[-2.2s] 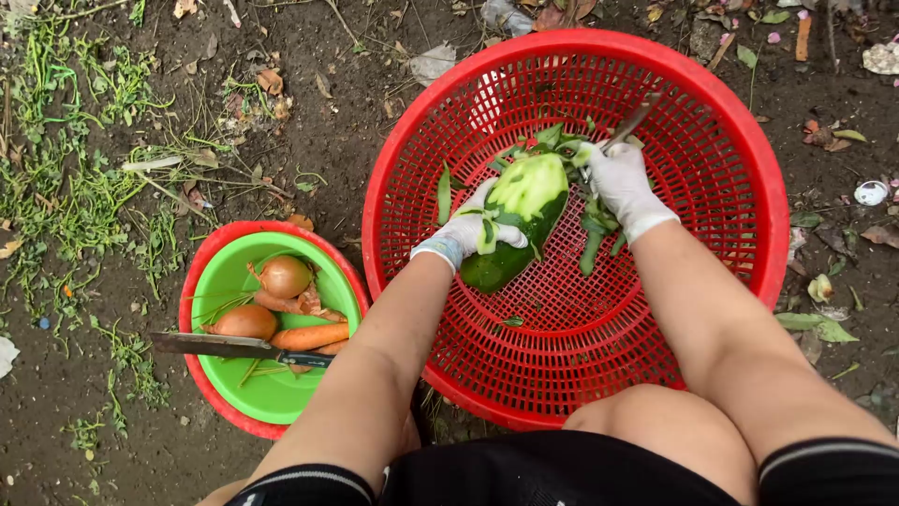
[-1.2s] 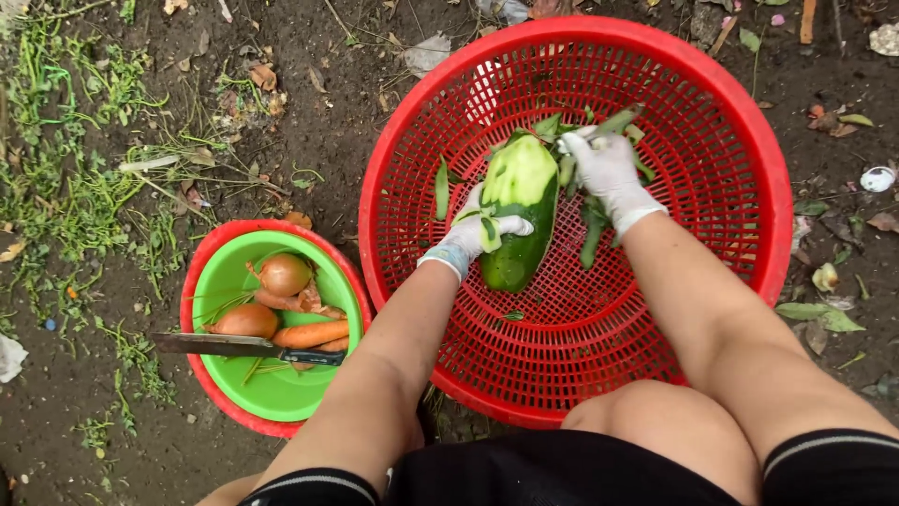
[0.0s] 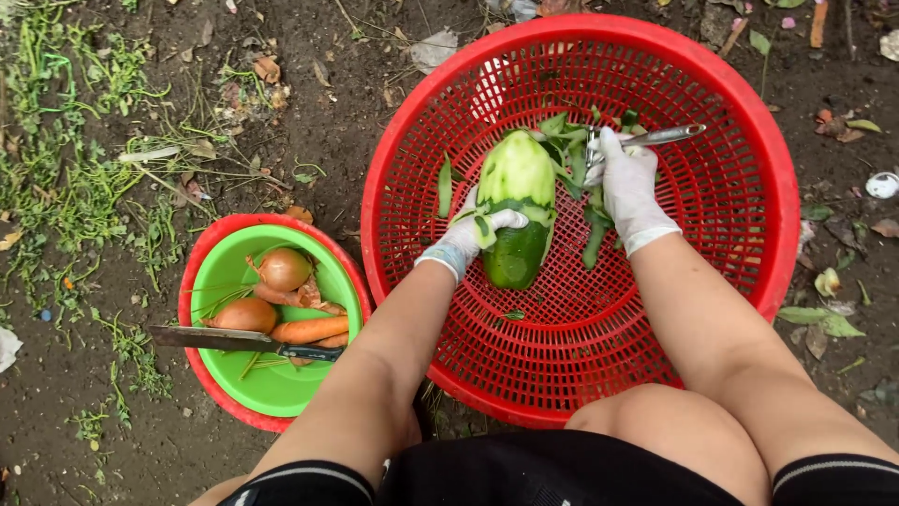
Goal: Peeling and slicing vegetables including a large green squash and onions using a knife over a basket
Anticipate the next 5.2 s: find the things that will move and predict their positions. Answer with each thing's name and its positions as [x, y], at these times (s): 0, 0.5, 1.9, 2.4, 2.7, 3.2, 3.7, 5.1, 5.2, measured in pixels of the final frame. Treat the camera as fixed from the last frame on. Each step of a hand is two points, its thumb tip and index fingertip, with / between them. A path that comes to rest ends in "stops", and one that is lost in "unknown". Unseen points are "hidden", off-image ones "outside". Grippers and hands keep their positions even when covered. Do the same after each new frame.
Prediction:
large green squash: [515, 208] [577, 178] [576, 179] [565, 179] [555, 179] [558, 167] [556, 171] [540, 170] [539, 173]
metal vegetable peeler: [641, 141] [683, 142] [678, 90] [673, 83] [636, 111] [555, 207] [638, 134] [663, 89] [658, 91]
left hand: [524, 222]/[507, 185] [591, 242]/[561, 184] [575, 235]/[524, 168] [568, 234]/[522, 171] [555, 235]/[519, 160] [543, 234]/[515, 137] [545, 236]/[514, 140] [530, 224]/[507, 146] [529, 224]/[506, 145]
right hand: [605, 129]/[600, 140] [642, 142]/[639, 152] [634, 99]/[638, 107] [639, 97]/[648, 104] [603, 113]/[610, 117] [535, 204]/[536, 199] [600, 143]/[592, 145] [617, 106]/[612, 117] [603, 104]/[604, 114]

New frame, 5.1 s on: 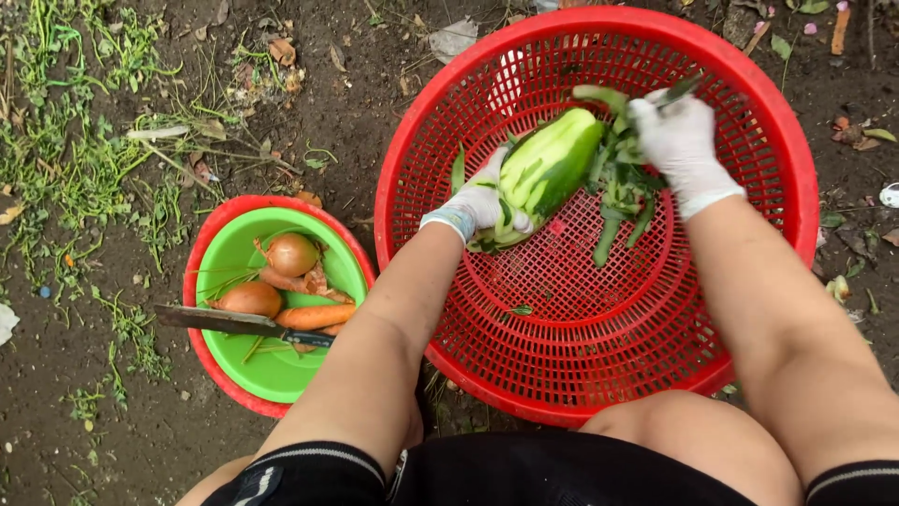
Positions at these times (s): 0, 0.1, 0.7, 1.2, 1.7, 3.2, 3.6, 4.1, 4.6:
large green squash: [539, 174] [538, 177] [537, 176] [544, 177] [545, 192] [556, 188] [556, 186] [551, 174] [551, 187]
metal vegetable peeler: [666, 98] [661, 100] [578, 173] [648, 126] [624, 129] [654, 98] [633, 119] [538, 206] [684, 113]
left hand: [528, 228]/[507, 149] [527, 228]/[506, 148] [523, 229]/[507, 152] [522, 226]/[509, 152] [535, 239]/[512, 166] [553, 256]/[503, 173] [554, 253]/[502, 174] [548, 228]/[497, 172] [551, 253]/[497, 177]
right hand: [619, 114]/[613, 124] [605, 111]/[606, 121] [544, 175]/[552, 180] [618, 118]/[619, 118] [599, 125]/[609, 128] [619, 115]/[625, 115] [607, 133]/[604, 131] [519, 207]/[528, 205] [654, 127]/[665, 136]

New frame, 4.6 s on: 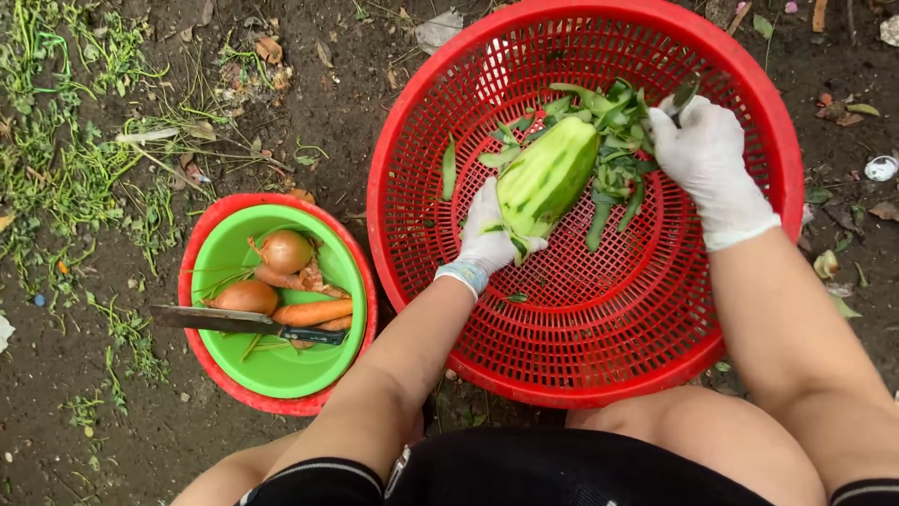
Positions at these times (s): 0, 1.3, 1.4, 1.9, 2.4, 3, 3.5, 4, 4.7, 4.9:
large green squash: [545, 179] [545, 162] [543, 158] [536, 154] [537, 128] [532, 128] [537, 168] [539, 179] [535, 179] [535, 184]
metal vegetable peeler: [677, 101] [541, 204] [577, 162] [533, 203] [584, 101] [622, 48] [558, 154] [611, 130] [604, 144] [676, 120]
left hand: [546, 246]/[490, 170] [546, 222]/[516, 166] [542, 227]/[513, 160] [526, 223]/[513, 160] [548, 197]/[491, 109] [534, 187]/[503, 103] [543, 212]/[500, 144] [537, 232]/[505, 150] [529, 231]/[503, 149] [526, 230]/[503, 150]
right hand: [648, 116]/[658, 125] [520, 209]/[523, 202] [543, 166]/[547, 169] [522, 205]/[521, 196] [557, 124]/[576, 56] [586, 58]/[586, 52] [532, 168]/[534, 156] [559, 152]/[568, 147] [581, 145]/[587, 154] [634, 127]/[637, 132]

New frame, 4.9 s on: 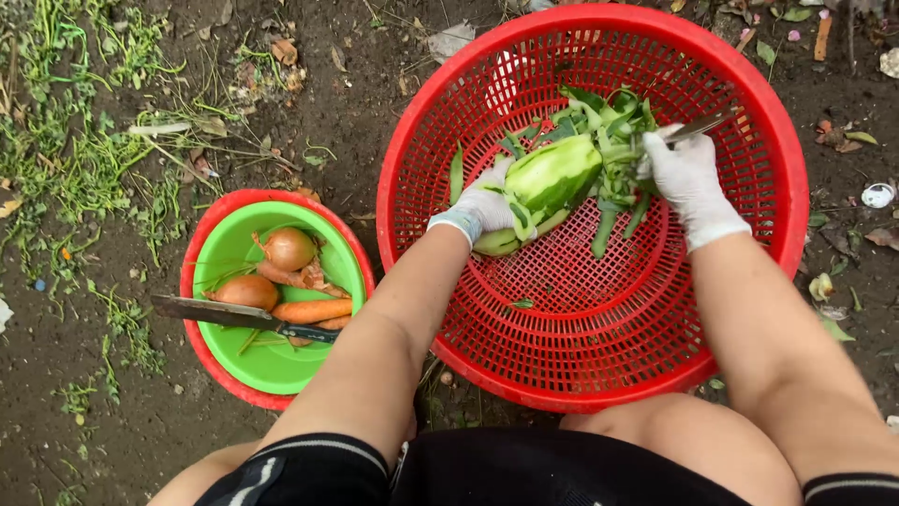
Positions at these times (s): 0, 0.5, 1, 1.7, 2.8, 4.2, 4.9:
large green squash: [544, 188] [550, 182] [553, 174] [552, 181] [593, 131] [571, 148] [571, 158]
metal vegetable peeler: [683, 134] [669, 127] [562, 203] [633, 131] [634, 105] [606, 126] [644, 112]
left hand: [534, 232]/[514, 155] [538, 235]/[519, 154] [544, 239]/[517, 149] [541, 240]/[507, 153] [591, 186]/[557, 112] [568, 205]/[531, 130] [558, 216]/[529, 136]
right hand: [642, 138]/[644, 143] [635, 131]/[642, 136] [538, 203]/[547, 203] [601, 141]/[608, 150] [609, 109]/[606, 110] [576, 137]/[582, 149] [608, 119]/[616, 128]

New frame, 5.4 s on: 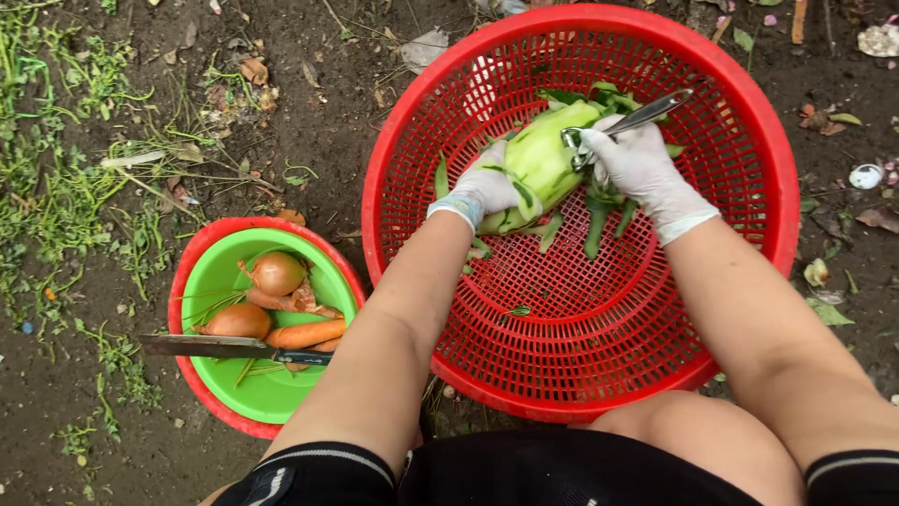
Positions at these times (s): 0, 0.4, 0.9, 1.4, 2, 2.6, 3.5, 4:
large green squash: [542, 163] [550, 144] [550, 163] [564, 181] [556, 182] [560, 176] [560, 175] [551, 181]
metal vegetable peeler: [627, 122] [677, 90] [665, 98] [643, 119] [608, 132] [643, 101] [662, 107] [590, 136]
left hand: [542, 209]/[516, 147] [543, 187]/[533, 112] [538, 210]/[521, 144] [565, 236]/[521, 146] [559, 234]/[518, 154] [559, 229]/[518, 150] [554, 230]/[519, 155] [560, 234]/[520, 158]
right hand: [584, 135]/[586, 145] [639, 95]/[644, 103] [629, 108]/[638, 108] [608, 129]/[617, 133] [569, 151]/[571, 158] [620, 110]/[640, 107] [615, 137]/[617, 144] [565, 149]/[567, 149]

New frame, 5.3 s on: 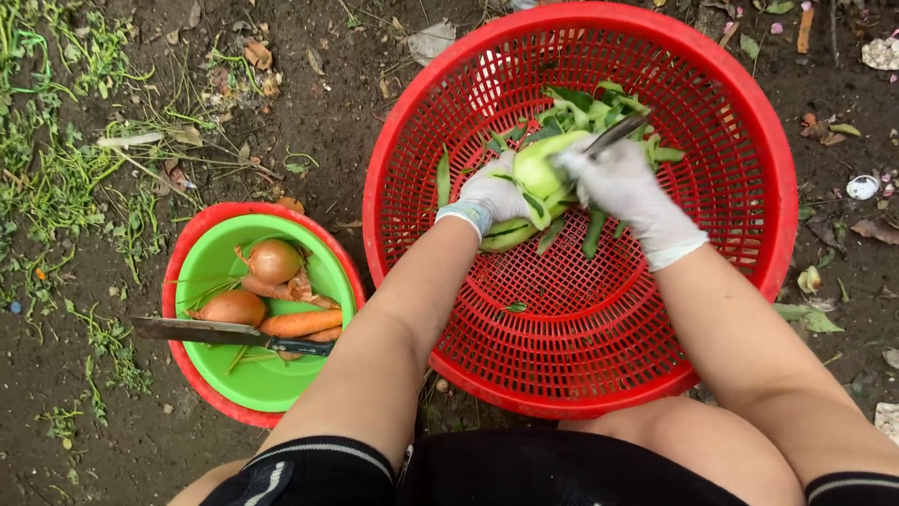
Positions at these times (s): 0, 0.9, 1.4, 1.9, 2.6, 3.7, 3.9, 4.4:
large green squash: [537, 186] [533, 187] [531, 190] [528, 195] [524, 198] [505, 196] [514, 202] [523, 197]
metal vegetable peeler: [600, 143] [633, 132] [659, 125] [642, 137] [664, 137] [588, 132] [557, 160] [606, 85]
left hand: [546, 223]/[520, 167] [540, 221]/[518, 162] [536, 225]/[519, 170] [532, 227]/[526, 180] [527, 215]/[528, 179] [519, 219]/[473, 153] [544, 240]/[475, 153] [543, 240]/[483, 158]
right hand: [563, 159]/[563, 161] [605, 131]/[609, 127] [606, 136]/[605, 138] [581, 147]/[582, 147] [620, 143]/[619, 143] [560, 132]/[556, 120] [523, 179]/[519, 174] [582, 107]/[581, 114]

